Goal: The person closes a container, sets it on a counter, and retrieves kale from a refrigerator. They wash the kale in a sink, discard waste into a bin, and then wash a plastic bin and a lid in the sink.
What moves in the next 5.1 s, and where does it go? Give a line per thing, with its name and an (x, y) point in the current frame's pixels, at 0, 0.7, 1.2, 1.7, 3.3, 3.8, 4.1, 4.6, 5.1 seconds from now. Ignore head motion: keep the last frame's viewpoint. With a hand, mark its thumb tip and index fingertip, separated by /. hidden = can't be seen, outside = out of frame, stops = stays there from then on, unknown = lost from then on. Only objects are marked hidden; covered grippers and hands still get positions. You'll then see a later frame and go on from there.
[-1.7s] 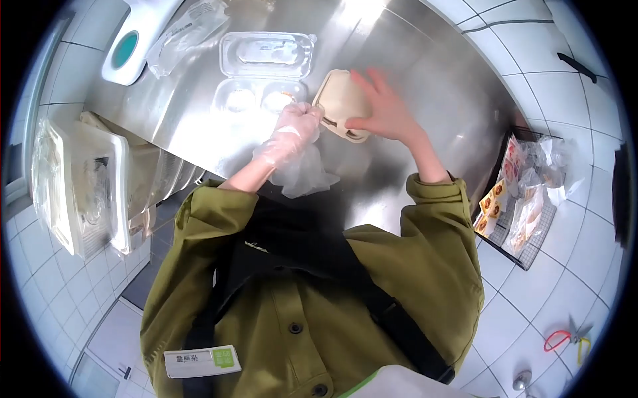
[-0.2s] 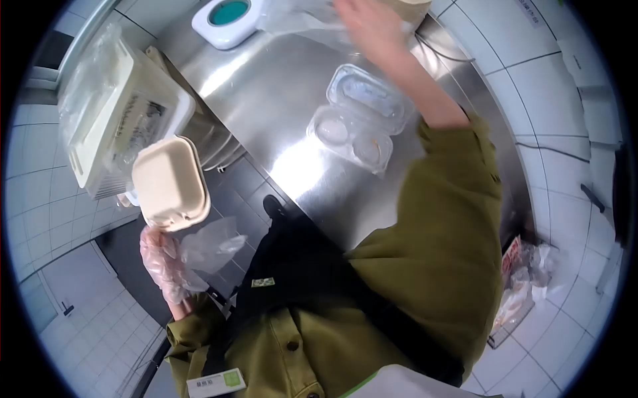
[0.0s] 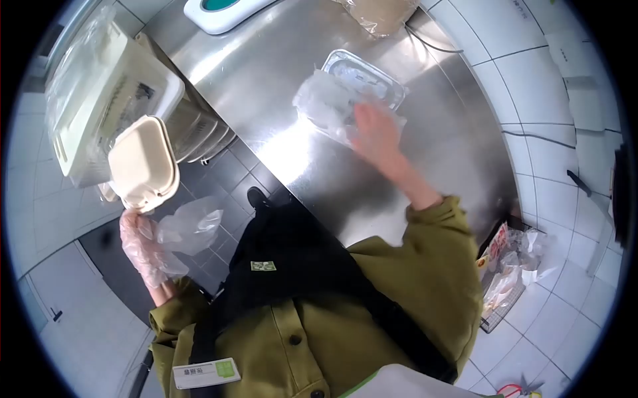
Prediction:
beige clamshell takeout box: (144, 164) (131, 211) (138, 233) (133, 205) (593, 239) hidden hidden hidden hidden
crumpled clear plastic bag: (331, 103) (211, 138) (182, 150) (164, 169) (536, 271) (511, 148) (510, 118) (502, 93) (518, 39)
clear disposable plastic glove: (191, 226) (179, 216) (183, 221) (190, 210) (574, 258) (522, 4) outside outside outside
left hand: (133, 212)/(138, 209) (152, 239)/(151, 235) (159, 251)/(162, 248) (150, 231)/(155, 230) (591, 251)/(590, 249) unknown
right hand: (354, 124)/(362, 107) (239, 135)/(236, 134) (194, 141)/(190, 140) (181, 158)/(181, 157) (533, 278)/(532, 277) (510, 157)/(509, 157) (511, 128)/(510, 129) (507, 99)/(505, 101) (519, 42)/(519, 43)

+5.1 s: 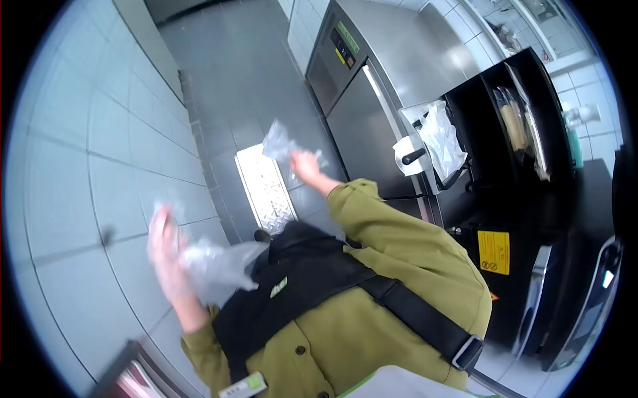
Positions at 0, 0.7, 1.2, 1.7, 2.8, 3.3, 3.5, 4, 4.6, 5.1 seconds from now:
crumpled clear plastic bag: (281, 144) (220, 5) outside (95, 22) hidden hidden hidden hidden hidden hidden
clear disposable plastic glove: (221, 267) (150, 22) outside (86, 15) hidden hidden hidden hidden hidden hidden
left hand: (166, 220)/(165, 208) (131, 16)/(133, 18) outside unknown
right hand: (293, 161)/(294, 159) (228, 9)/(228, 7) outside (100, 18)/(100, 18) unknown

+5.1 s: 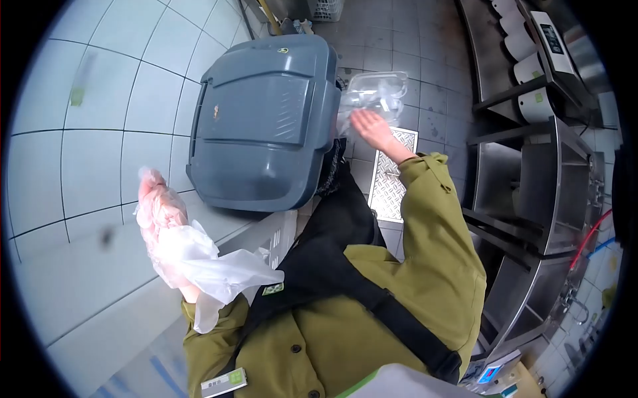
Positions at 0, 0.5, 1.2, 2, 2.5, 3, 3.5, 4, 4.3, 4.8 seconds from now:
crumpled clear plastic bag: (371, 99) (348, 124) hidden hidden hidden hidden hidden hidden hidden hidden
clear disposable plastic glove: (221, 274) (251, 269) (254, 279) outside outside hidden hidden hidden hidden hidden
gray trash bin lid: (262, 121) (270, 124) (211, 218) hidden hidden hidden hidden hidden hidden hidden
left hand: (167, 228)/(169, 210) (171, 210)/(176, 184) (206, 280)/(199, 274) outside outside outside outside outside outside outside
right hand: (363, 126)/(356, 114) (332, 159)/(325, 153) (284, 263)/(273, 261) outside outside outside outside outside outside outside

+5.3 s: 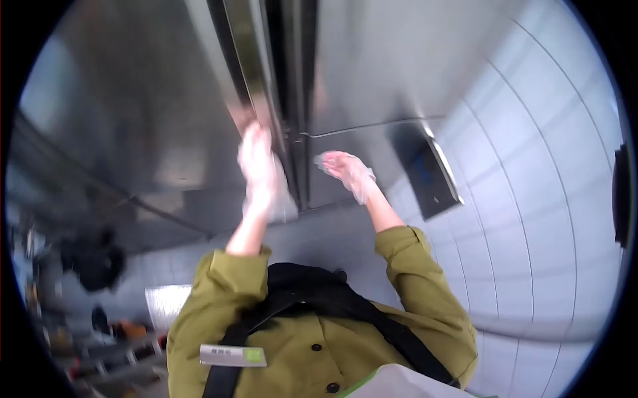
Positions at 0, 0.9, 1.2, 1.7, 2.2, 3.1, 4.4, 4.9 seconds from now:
stainless steel refrigerator door: (150, 109) (79, 235) (79, 235) (79, 235) (79, 235) (87, 243) (25, 206) hidden
bunch of kale leaves: hidden (189, 91) (178, 78) (135, 100) (160, 132) (154, 176) (119, 337) (59, 288)
left hand: (265, 138)/(257, 124) (166, 121)/(168, 111) (161, 85)/(164, 80) (121, 105)/(127, 96) (153, 136)/(157, 133) (136, 188)/(140, 179) (121, 353)/(123, 351) (61, 297)/(64, 300)
right hand: (335, 159)/(328, 156) (188, 87)/(193, 79) (185, 61)/(188, 61) (209, 68)/(212, 65) (207, 108)/(214, 97) (208, 77)/(214, 79) (204, 277)/(205, 276) (111, 257)/(112, 256)

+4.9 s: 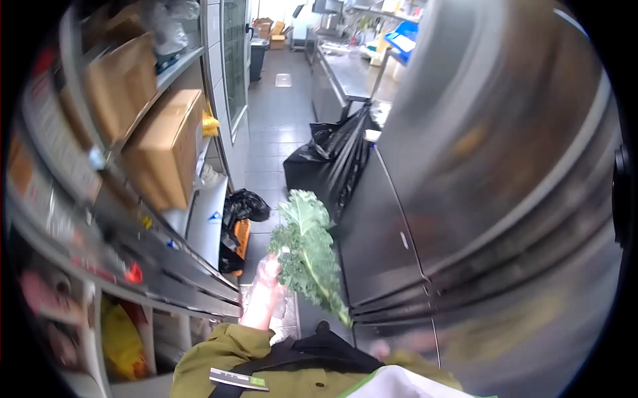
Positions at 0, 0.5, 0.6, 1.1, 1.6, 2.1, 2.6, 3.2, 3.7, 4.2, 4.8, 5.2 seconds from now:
bunch of kale leaves: (309, 249) (283, 83) (292, 77) (270, 36) (292, 30) (309, 28) (325, 32) (317, 26) (326, 28) (335, 32) stops
clear rectangular plastic lid: hidden hidden hidden (326, 44) (357, 55) (365, 66) (361, 70) stops
clear square plastic tub: hidden hidden hidden hidden (356, 49) (356, 49) (356, 49) (353, 32) (355, 43) (350, 45) (346, 47) (348, 50)
left hand: (285, 257)/(280, 265) (272, 88)/(271, 85) (276, 79)/(275, 77) (265, 35)/(267, 36) (288, 27)/(290, 29) (306, 26)/(305, 26) (320, 28)/(321, 29) (315, 23)/(315, 26) (325, 25)/(325, 26) (333, 29)/(334, 31) (337, 30)/(339, 33) (338, 30)/(339, 32)
right hand: (361, 317)/(363, 319) (310, 92)/(308, 95) (323, 80)/(322, 83) (323, 40)/(324, 43) (355, 50)/(356, 52) (356, 59)/(357, 61) (357, 50)/(357, 53) (355, 32)/(355, 34) (358, 41)/(362, 43) (354, 45)/(354, 46) (349, 47)/(349, 48) (346, 50)/(346, 51)

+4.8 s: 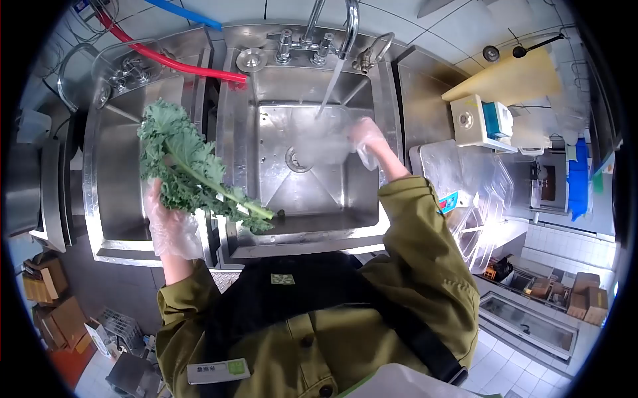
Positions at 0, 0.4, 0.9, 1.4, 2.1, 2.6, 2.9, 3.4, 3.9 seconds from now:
bunch of kale leaves: (189, 167) (194, 169) (225, 169) (255, 147) (316, 155) (317, 138) (324, 130) (311, 143) (314, 141)
clear square plastic tub: (321, 137) (313, 126) (354, 136) (423, 93) (431, 95) stops
left hand: (155, 183)/(167, 164) (153, 178)/(168, 161) (188, 176)/(191, 152) (230, 151)/(231, 142) (329, 131)/(324, 133) (321, 118)/(311, 119) (324, 120)/(323, 122) (307, 114)/(305, 121) (311, 116)/(307, 115)
right hand: (353, 128)/(353, 132) (333, 146)/(332, 145) (390, 145)/(388, 142) (440, 120)/(440, 119) (324, 128)/(323, 131) (329, 104)/(325, 103) (329, 109)/(325, 110) (326, 121)/(329, 117) (322, 126)/(324, 120)

